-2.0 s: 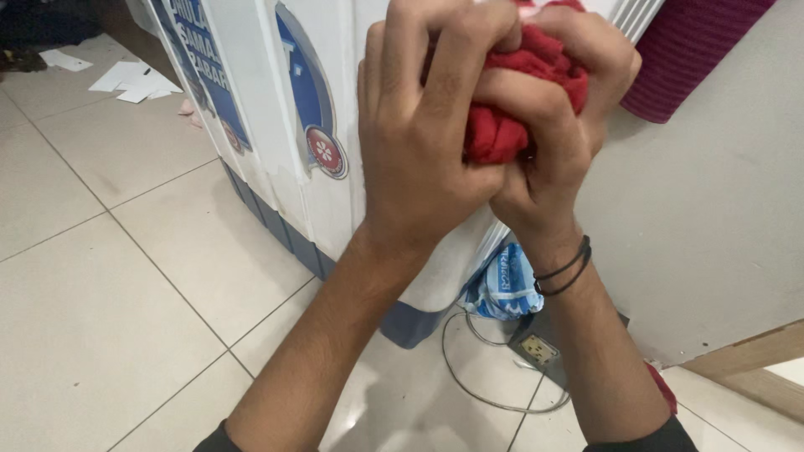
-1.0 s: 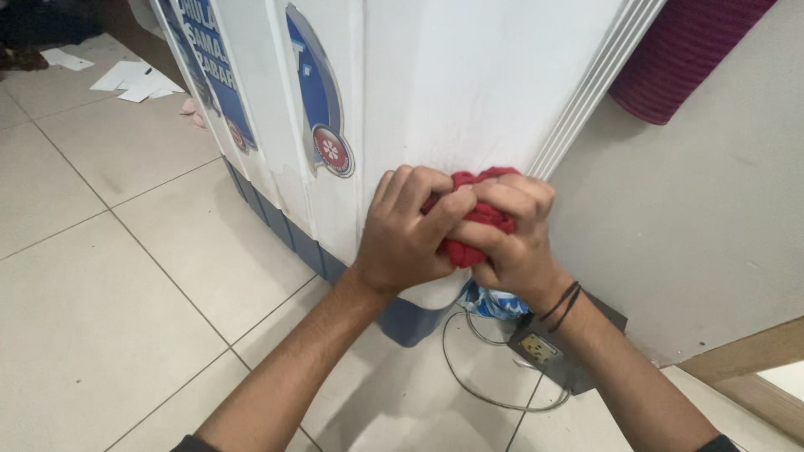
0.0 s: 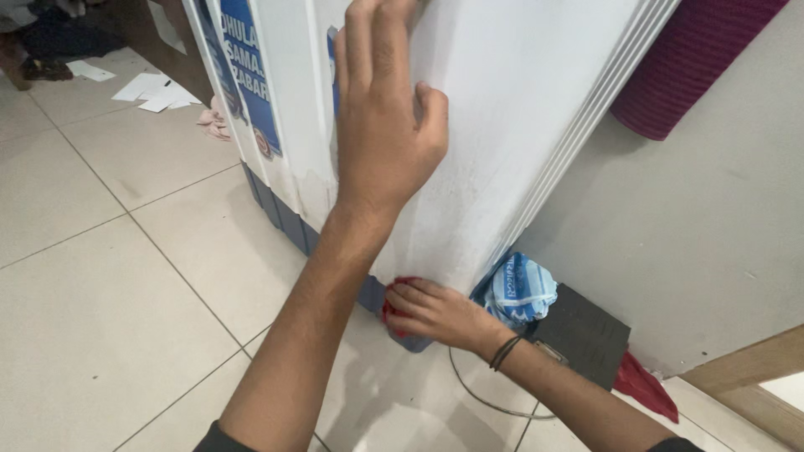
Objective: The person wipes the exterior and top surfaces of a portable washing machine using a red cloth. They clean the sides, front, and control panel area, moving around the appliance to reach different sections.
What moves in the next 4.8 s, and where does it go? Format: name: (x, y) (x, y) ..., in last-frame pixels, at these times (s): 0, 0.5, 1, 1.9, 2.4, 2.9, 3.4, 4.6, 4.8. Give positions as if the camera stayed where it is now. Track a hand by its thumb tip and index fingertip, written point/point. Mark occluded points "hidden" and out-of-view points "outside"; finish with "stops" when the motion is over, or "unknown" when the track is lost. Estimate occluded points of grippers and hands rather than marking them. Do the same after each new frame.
red cloth: (402, 305) (415, 242) (392, 216) (344, 164) (379, 238) (404, 291) (511, 206) (387, 328) (389, 305)
left hand: (413, 88)/(407, 5) (419, 95)/(409, 15) (423, 70)/outside (427, 73)/(401, 3) (431, 81)/(404, 2) (426, 81)/(408, 9) (436, 76)/(406, 10) (438, 76)/(407, 5) (436, 77)/outside
right hand: (411, 316)/(388, 311) (419, 256)/(389, 245) (406, 193)/(396, 181) (380, 199)/(380, 170) (383, 288)/(370, 271) (423, 307)/(405, 301) (486, 229)/(503, 219) (396, 336)/(367, 316) (403, 300)/(383, 285)

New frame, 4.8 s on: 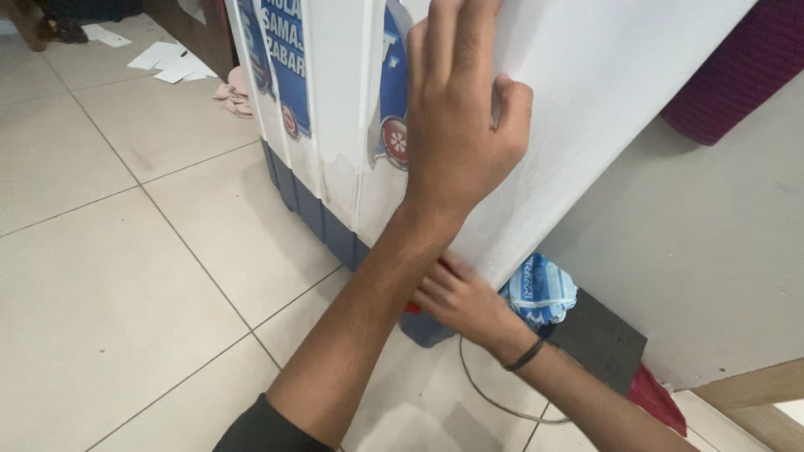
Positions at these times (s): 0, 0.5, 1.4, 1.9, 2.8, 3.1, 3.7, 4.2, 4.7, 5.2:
red cloth: (415, 301) outside outside outside outside outside (635, 83) (666, 73) (561, 206) (544, 237)
left hand: (497, 76)/outside outside outside outside outside outside (777, 24)/outside (683, 80)/(713, 40) (573, 229)/(575, 188) (551, 265)/(548, 233)
right hand: (428, 296)/(409, 281) outside outside outside outside outside (633, 102)/(638, 96) (622, 113)/(657, 90) (562, 228)/(563, 221) (548, 259)/(540, 241)

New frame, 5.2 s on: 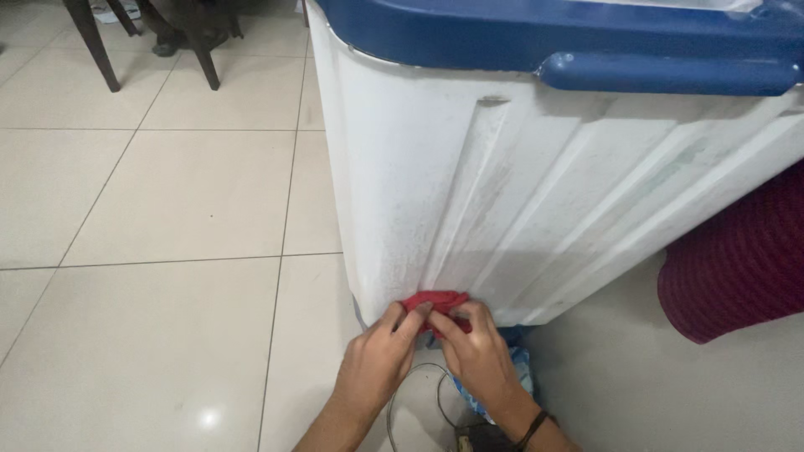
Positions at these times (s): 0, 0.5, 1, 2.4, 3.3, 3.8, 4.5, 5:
red cloth: (435, 309) (431, 277) (410, 347) (471, 305) (489, 319) (449, 211) (365, 182) (391, 273)
left hand: (411, 335)/(424, 304) (409, 307)/(413, 273) (401, 361)/(396, 337) (459, 339)/(445, 302) (395, 282)/(343, 243) (395, 286)/(347, 245) (361, 284)/(345, 243) (330, 286)/(349, 247)
right hand: (442, 336)/(429, 310) (448, 302)/(442, 263) (411, 363)/(412, 328) (462, 340)/(488, 287) (474, 327)/(504, 303) (423, 204)/(454, 172) (337, 183)/(322, 156) (378, 262)/(368, 258)

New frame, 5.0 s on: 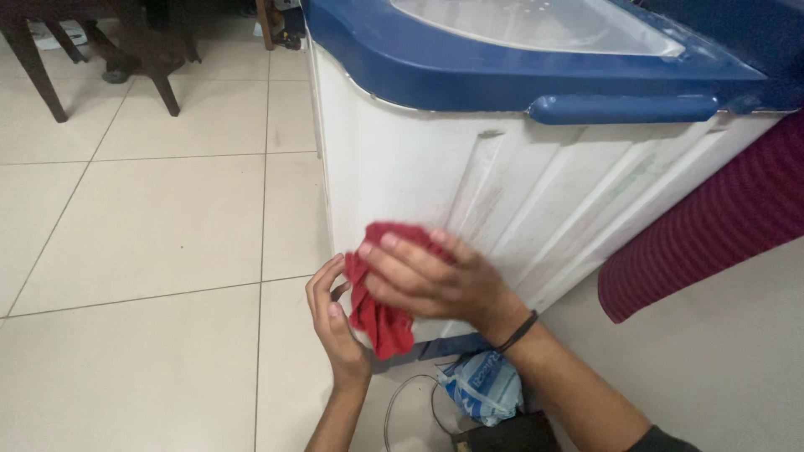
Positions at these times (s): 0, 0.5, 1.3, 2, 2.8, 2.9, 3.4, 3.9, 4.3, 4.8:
red cloth: (392, 286) (438, 326) (433, 336) (436, 318) (440, 343) (430, 343) (427, 335) (431, 326) (406, 361) (465, 320)
left hand: (332, 303)/(346, 263) (372, 295)/(346, 262) (368, 298)/(342, 264) (377, 297)/(351, 263) (445, 371)/(423, 338) (434, 370)/(419, 343) (431, 369)/(411, 335) (423, 357)/(404, 326) (396, 377)/(404, 370) (465, 351)/(455, 333)
right hand: (377, 276)/(369, 273) (424, 324)/(425, 327) (428, 349)/(425, 335) (440, 338)/(432, 313) (447, 374)/(437, 344) (436, 376)/(423, 347) (428, 357)/(416, 331) (415, 361)/(410, 352) (415, 396)/(401, 386) (455, 354)/(456, 344)

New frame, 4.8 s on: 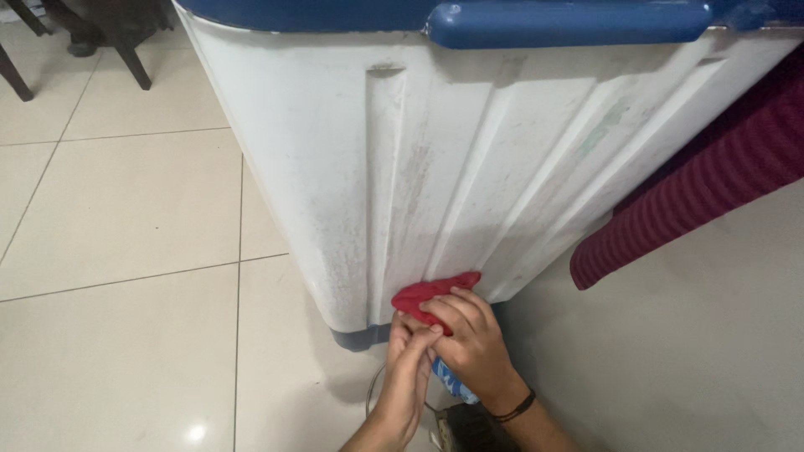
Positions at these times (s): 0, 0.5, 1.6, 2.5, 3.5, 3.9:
red cloth: (431, 299) (436, 299) (494, 133) (373, 178) (676, 113) (443, 176)
left hand: (431, 331)/(424, 311) (434, 335)/(423, 300) (371, 283)/(293, 248) stops
right hand: (419, 335)/(419, 324) (417, 325)/(409, 316) (443, 169)/(483, 119) (345, 189)/(342, 181) (632, 125)/(687, 96) (417, 204)/(425, 174)

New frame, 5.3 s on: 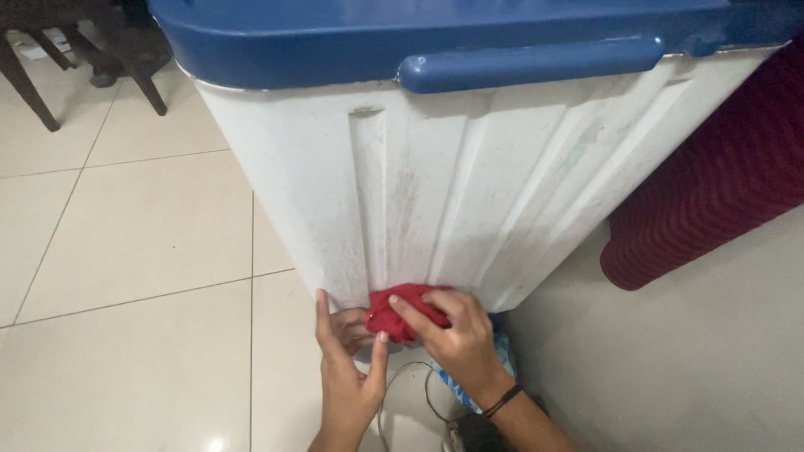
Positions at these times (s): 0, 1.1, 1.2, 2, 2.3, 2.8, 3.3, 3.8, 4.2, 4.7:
red cloth: (404, 313) (373, 344) (369, 336) (416, 304) (405, 329) (455, 274) (437, 236) (328, 206) (703, 132) (537, 169)
left hand: (382, 339)/(326, 298) (364, 359)/(348, 346) (361, 357)/(343, 344) (400, 338)/(383, 317) (401, 349)/(390, 330) (365, 323)/(350, 287) (344, 308)/(293, 277) (355, 303)/(301, 264) (345, 307)/(291, 275) (346, 313)/(290, 279)
right hand: (421, 324)/(398, 303) (386, 369)/(373, 351) (386, 364)/(375, 344) (422, 350)/(415, 330) (409, 365)/(400, 344) (463, 292)/(482, 259) (407, 232)/(422, 227) (261, 235)/(266, 179) (665, 154)/(740, 118) (501, 174)/(519, 161)

